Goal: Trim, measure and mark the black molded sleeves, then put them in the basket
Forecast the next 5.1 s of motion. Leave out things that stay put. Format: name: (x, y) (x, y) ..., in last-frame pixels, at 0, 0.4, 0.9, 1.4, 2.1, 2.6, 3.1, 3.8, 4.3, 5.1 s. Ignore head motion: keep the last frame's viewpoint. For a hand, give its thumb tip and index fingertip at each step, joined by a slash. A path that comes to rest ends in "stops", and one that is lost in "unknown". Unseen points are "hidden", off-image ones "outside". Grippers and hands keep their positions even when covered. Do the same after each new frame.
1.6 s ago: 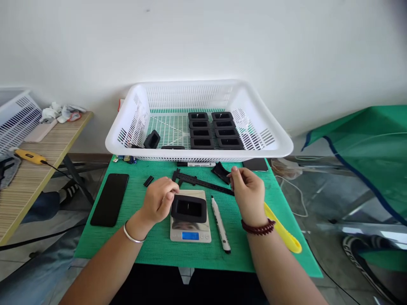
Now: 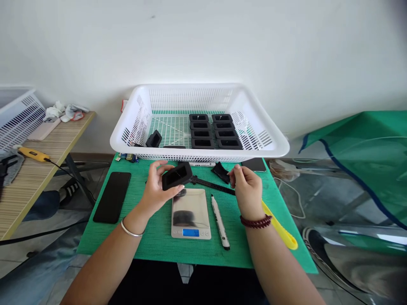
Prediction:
black molded rectangular sleeve: (177, 175) (172, 171) (171, 170) (171, 170) (173, 171) (170, 169) (160, 166) (153, 170) (157, 173) (157, 172)
left hand: (182, 187)/(168, 165) (179, 181)/(163, 164) (179, 180)/(163, 161) (177, 178)/(161, 162) (176, 179)/(161, 163) (172, 174)/(162, 169) (154, 164)/(159, 162) (145, 160)/(156, 164) (147, 162)/(154, 165) (147, 162)/(154, 166)
right hand: (235, 164)/(231, 179) (235, 164)/(230, 178) (235, 165)/(230, 178) (234, 164)/(229, 178) (234, 165)/(229, 178) (232, 165)/(228, 178) (231, 164)/(227, 177) stops

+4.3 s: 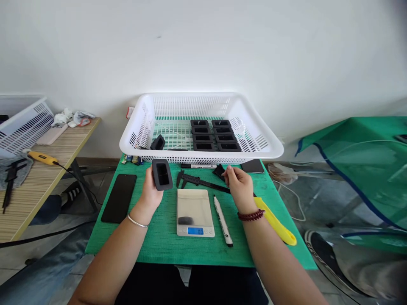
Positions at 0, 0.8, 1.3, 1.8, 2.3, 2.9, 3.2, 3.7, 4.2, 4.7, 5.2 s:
black molded rectangular sleeve: (162, 175) (162, 174) (159, 172) (160, 172) (160, 173) (161, 174) (161, 173) (162, 172) (164, 171) (167, 177) (170, 181)
yellow utility knife: (272, 219) (272, 219) (272, 219) (272, 219) (272, 219) (272, 219) (272, 219) (272, 219) (276, 198) (207, 191) (204, 194)
left hand: (153, 164)/(160, 166) (154, 164)/(160, 168) (149, 161)/(157, 163) (151, 161)/(163, 163) (153, 162)/(164, 163) (153, 162)/(164, 164) (151, 162)/(163, 164) (153, 163)/(165, 164) (160, 165)/(163, 160) (165, 168)/(167, 163) (169, 171)/(171, 167)
right hand: (228, 165)/(224, 177) (229, 164)/(226, 177) (226, 166)/(224, 176) (232, 170)/(231, 169) (227, 178)/(222, 177) (226, 174)/(222, 173) (233, 170)/(234, 170) (256, 199)/(264, 192) (273, 206)/(266, 198) (194, 195)/(202, 190) (192, 199)/(201, 194)

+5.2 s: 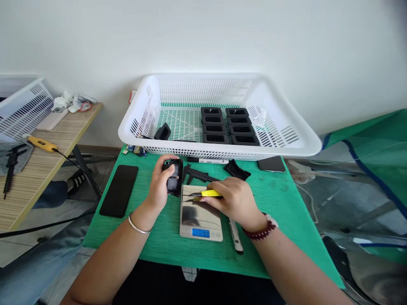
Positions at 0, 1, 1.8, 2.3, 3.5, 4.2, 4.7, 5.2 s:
black molded rectangular sleeve: (174, 177) (175, 177) (181, 182) (176, 179) (178, 181) (178, 181) (182, 184) (182, 187)
yellow utility knife: (213, 193) (214, 189) (227, 180) (211, 196) (209, 196) (214, 192) (215, 192) (230, 183)
left hand: (173, 165)/(176, 161) (175, 165)/(176, 161) (181, 169)/(184, 165) (175, 166)/(180, 162) (177, 167)/(181, 163) (173, 163)/(180, 162) (177, 170)/(185, 167) (181, 170)/(188, 169)
right hand: (199, 199)/(209, 193) (202, 194)/(214, 190) (212, 180)/(221, 178) (197, 202)/(208, 194) (196, 204)/(208, 195) (201, 197)/(211, 190) (202, 198)/(211, 190) (214, 183)/(221, 179)

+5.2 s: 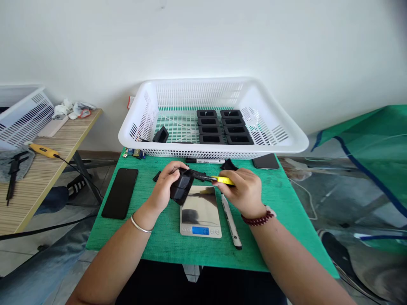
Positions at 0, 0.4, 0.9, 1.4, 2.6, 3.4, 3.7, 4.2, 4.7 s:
black molded rectangular sleeve: (181, 186) (178, 181) (176, 182) (179, 182) (173, 178) (174, 177) (187, 193) (177, 177) (172, 172)
yellow utility knife: (226, 180) (209, 194) (213, 189) (224, 179) (210, 191) (205, 199) (225, 175) (212, 189) (217, 183)
left hand: (179, 170)/(186, 169) (173, 164)/(180, 164) (173, 165)/(180, 166) (174, 166)/(182, 165) (170, 161)/(178, 162) (168, 160)/(176, 160) (184, 171)/(193, 174) (173, 164)/(175, 166) (164, 159)/(167, 165)
right hand: (211, 181)/(218, 178) (198, 200)/(206, 192) (202, 191)/(209, 188) (211, 179)/(217, 178) (197, 196)/(207, 191) (194, 206)/(203, 197) (213, 176)/(220, 176) (201, 192)/(207, 186) (205, 187)/(211, 181)

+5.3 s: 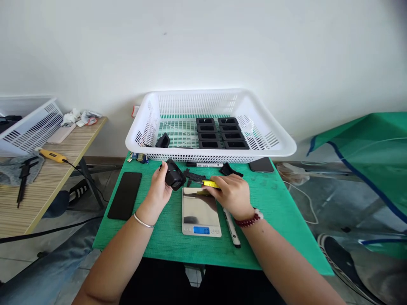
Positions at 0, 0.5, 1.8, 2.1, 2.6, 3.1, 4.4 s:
right hand: (205, 183)/(212, 182) (207, 184)/(214, 182) (200, 193)/(208, 188) (201, 192)/(209, 188) stops

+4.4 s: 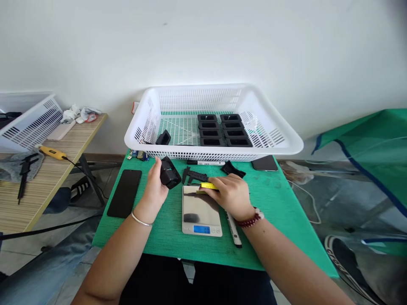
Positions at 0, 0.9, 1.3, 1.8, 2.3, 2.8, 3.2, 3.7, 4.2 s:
black molded rectangular sleeve: (170, 173) (171, 174) (171, 174) (170, 173) (170, 174) (172, 175) (172, 175) (177, 179) (182, 185)
yellow utility knife: (211, 186) (213, 184) (210, 187) (214, 184) (213, 184) (213, 186) (212, 188) (215, 187) (219, 181)
left hand: (157, 156)/(165, 161) (158, 157)/(164, 162) (159, 156)/(164, 162) (158, 157)/(165, 160) (160, 157)/(165, 162) (162, 157)/(167, 164) (163, 157)/(167, 166) (170, 161)/(173, 167) (180, 168)/(183, 171)

